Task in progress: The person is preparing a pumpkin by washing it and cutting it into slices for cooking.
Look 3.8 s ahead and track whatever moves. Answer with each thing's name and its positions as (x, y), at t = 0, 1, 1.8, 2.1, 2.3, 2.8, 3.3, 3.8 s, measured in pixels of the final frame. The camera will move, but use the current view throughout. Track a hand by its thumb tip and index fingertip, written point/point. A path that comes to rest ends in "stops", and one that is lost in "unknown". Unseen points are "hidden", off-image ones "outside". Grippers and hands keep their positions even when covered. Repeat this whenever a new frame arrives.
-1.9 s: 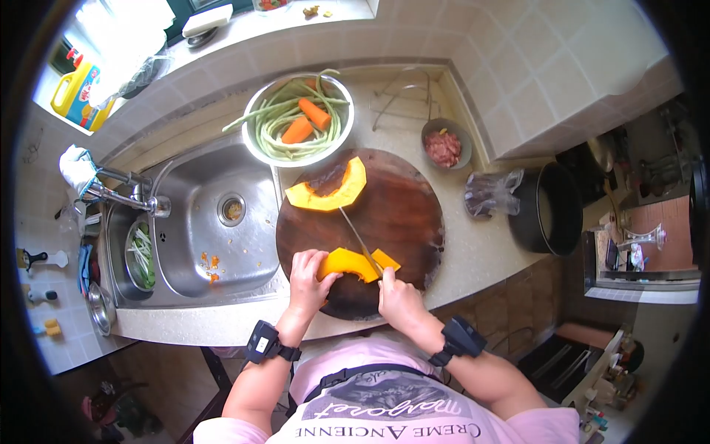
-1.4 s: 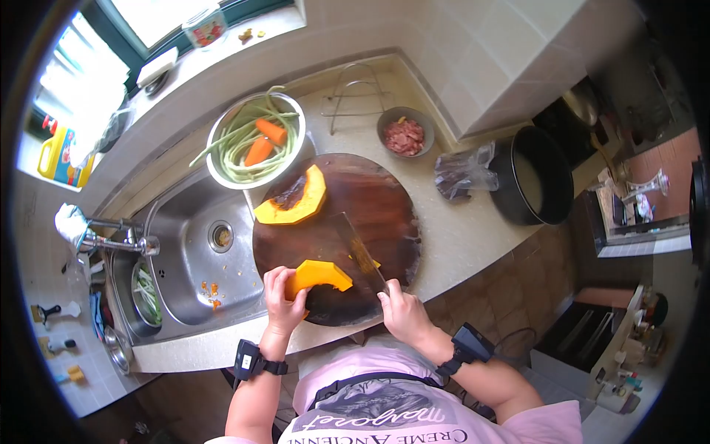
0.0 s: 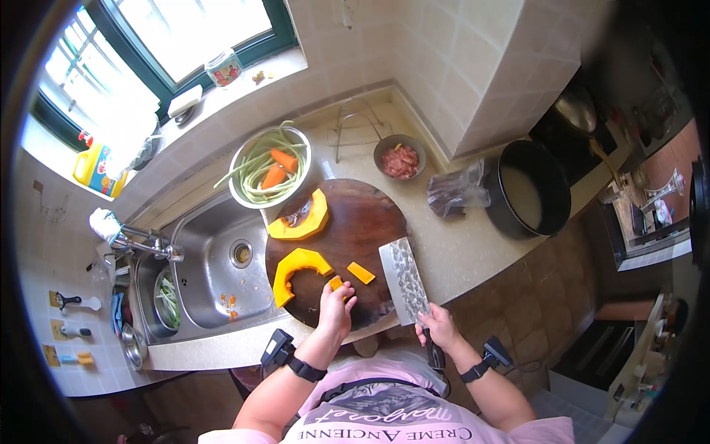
steel cleaver: (405, 283) (251, 330) (345, 286) (402, 264) (411, 259) (364, 261) (356, 242) (358, 233)
curved peeled pumpkin slice: (297, 263) (297, 263) (297, 263) (302, 259) (318, 258) (352, 246) (354, 244) (328, 258)
small pumpkin end piece: (361, 272) (205, 389) hidden hidden hidden hidden hidden hidden
left hand: (348, 289)/(340, 276) (207, 384)/(200, 380) (210, 327)/(198, 313) (290, 278)/(277, 263) (302, 273)/(292, 260) (343, 270)/(327, 256) (341, 270)/(329, 257) (326, 269)/(322, 259)
right hand: (417, 312)/(414, 317) (276, 363)/(284, 370) (354, 325)/(353, 325) (407, 303)/(406, 308) (417, 296)/(417, 303) (383, 301)/(389, 297) (370, 287)/(378, 281) (369, 268)/(378, 263)

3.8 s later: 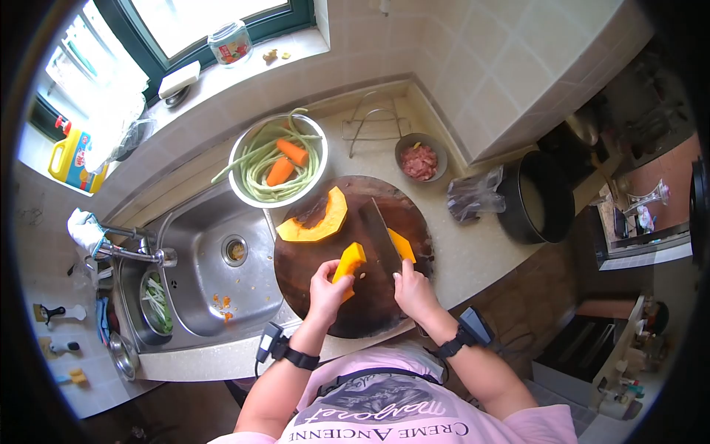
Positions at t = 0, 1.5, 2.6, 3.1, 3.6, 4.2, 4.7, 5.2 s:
steel cleaver: (382, 238) (390, 306) (398, 275) (371, 277) (358, 272) (355, 286) (353, 275) (336, 267)
curved peeled pumpkin slice: (349, 264) (339, 252) (351, 274) (350, 286) (349, 287) (339, 298) (336, 293) (332, 290)
left hand: (349, 277)/(343, 265) (356, 289)/(358, 286) (345, 288)/(337, 275) (355, 307)/(338, 284) (353, 310)/(340, 281) (338, 319)/(326, 297) (333, 309)/(325, 289) (333, 303)/(326, 284)
right hand: (394, 275)/(403, 269) (407, 332)/(407, 333) (414, 316)/(420, 312) (396, 316)/(400, 311) (385, 310)/(392, 303) (379, 322)/(385, 316) (375, 313)/(382, 306) (361, 303)/(368, 295)

